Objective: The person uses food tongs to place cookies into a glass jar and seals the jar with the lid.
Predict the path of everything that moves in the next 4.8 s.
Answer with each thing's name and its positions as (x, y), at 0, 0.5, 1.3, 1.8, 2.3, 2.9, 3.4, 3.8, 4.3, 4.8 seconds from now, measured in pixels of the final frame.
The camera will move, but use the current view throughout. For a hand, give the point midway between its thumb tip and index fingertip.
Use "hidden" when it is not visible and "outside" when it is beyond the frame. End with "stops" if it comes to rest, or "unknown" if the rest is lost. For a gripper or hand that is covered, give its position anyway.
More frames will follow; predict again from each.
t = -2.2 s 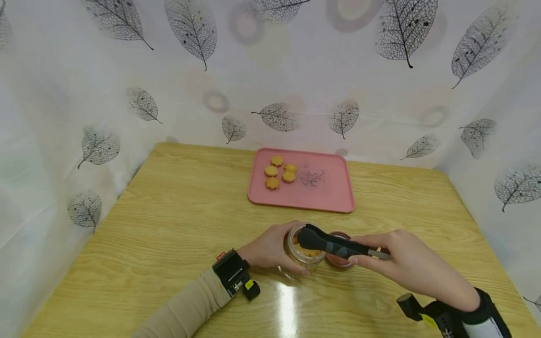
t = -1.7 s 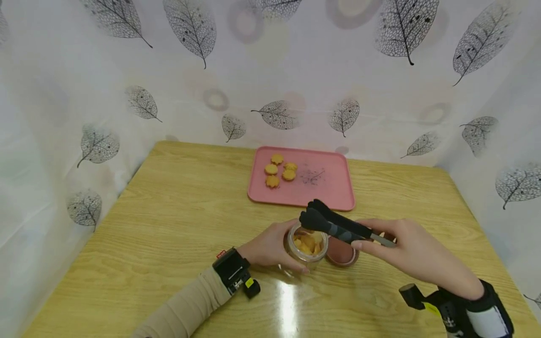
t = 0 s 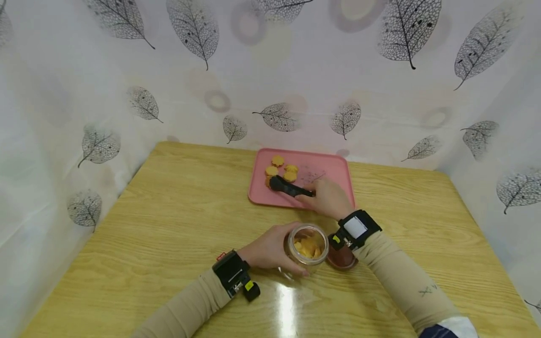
black-tipped metal food tongs: (297, 191) (322, 191) (362, 247) (363, 239) (341, 181) (313, 182) (311, 187) (317, 187) (355, 208) (366, 243)
golden cookie: (271, 182) (289, 178) (311, 240) (310, 242) (310, 242) (310, 242) (310, 242) (310, 242) (310, 242) hidden
golden cookie: (290, 176) (290, 176) (290, 176) (290, 176) (290, 176) (290, 176) (289, 178) (291, 174) (310, 195) (313, 237)
right hand: (301, 201) (326, 203) (369, 249) (372, 243) (346, 189) (314, 193) (310, 194) (319, 197) (362, 214) (374, 248)

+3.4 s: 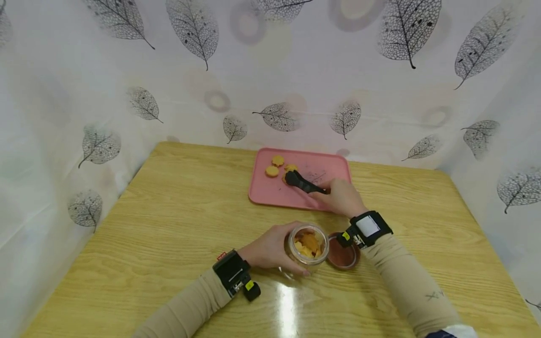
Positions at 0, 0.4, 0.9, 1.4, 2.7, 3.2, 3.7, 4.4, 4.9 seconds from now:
black-tipped metal food tongs: (311, 187) (318, 187) (355, 208) (366, 243) (339, 186) (317, 177) (312, 176) (334, 194) (363, 219)
golden cookie: (289, 177) (291, 174) (310, 195) (313, 237) stops
golden cookie: (292, 168) (292, 168) (292, 168) (292, 168) (292, 168) (292, 168) (292, 168) (308, 180) (318, 205)
right hand: (310, 194) (319, 197) (362, 214) (374, 248) (344, 193) (316, 186) (310, 184) (338, 199) (371, 225)

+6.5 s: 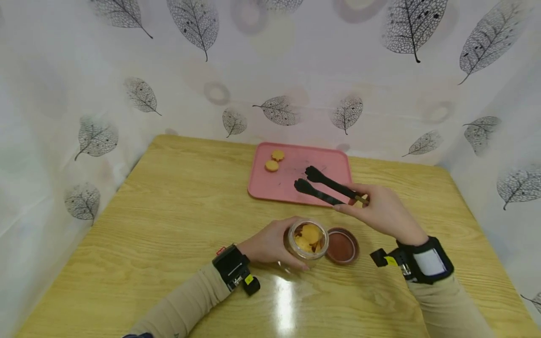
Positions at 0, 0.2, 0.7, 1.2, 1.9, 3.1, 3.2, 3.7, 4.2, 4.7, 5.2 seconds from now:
black-tipped metal food tongs: (334, 192) (317, 182) (300, 177) (295, 173) (322, 188) (361, 249) (364, 248) (343, 187) (308, 171) (298, 163) (301, 169)
golden cookie: (271, 165) (271, 165) (271, 165) (273, 165) (294, 177) (312, 238) (313, 239) (316, 247) stops
right hand: (338, 197) (320, 188) (299, 180) (293, 181) (325, 197) (367, 254) (370, 252) (348, 192) (309, 177) (300, 173) (303, 178)

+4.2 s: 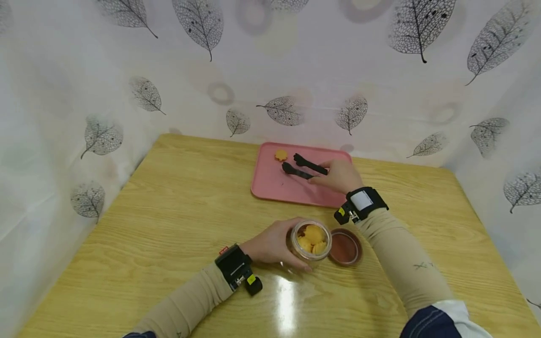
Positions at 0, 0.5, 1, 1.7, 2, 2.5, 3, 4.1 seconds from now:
black-tipped metal food tongs: (312, 172) (301, 163) (305, 169) (361, 216) (374, 247) (361, 251) (395, 205) (396, 224)
golden cookie: (281, 155) (283, 155) (286, 162) (312, 199) (318, 231) (312, 235) stops
right hand: (312, 177) (303, 174) (306, 178) (365, 219) (378, 250) (366, 254) (398, 215) (395, 219)

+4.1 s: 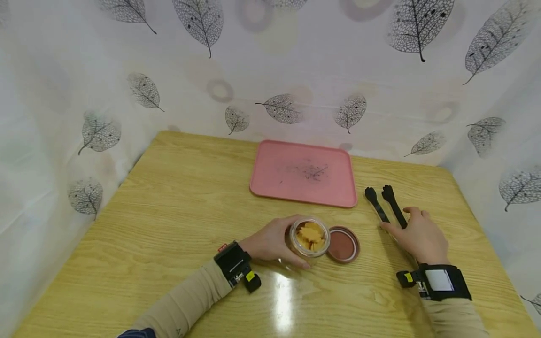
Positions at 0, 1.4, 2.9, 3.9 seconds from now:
reddish-brown jar lid: (342, 245) (317, 230) (311, 235) (308, 234)
right hand: (393, 217) (312, 239) (312, 236) (300, 226)

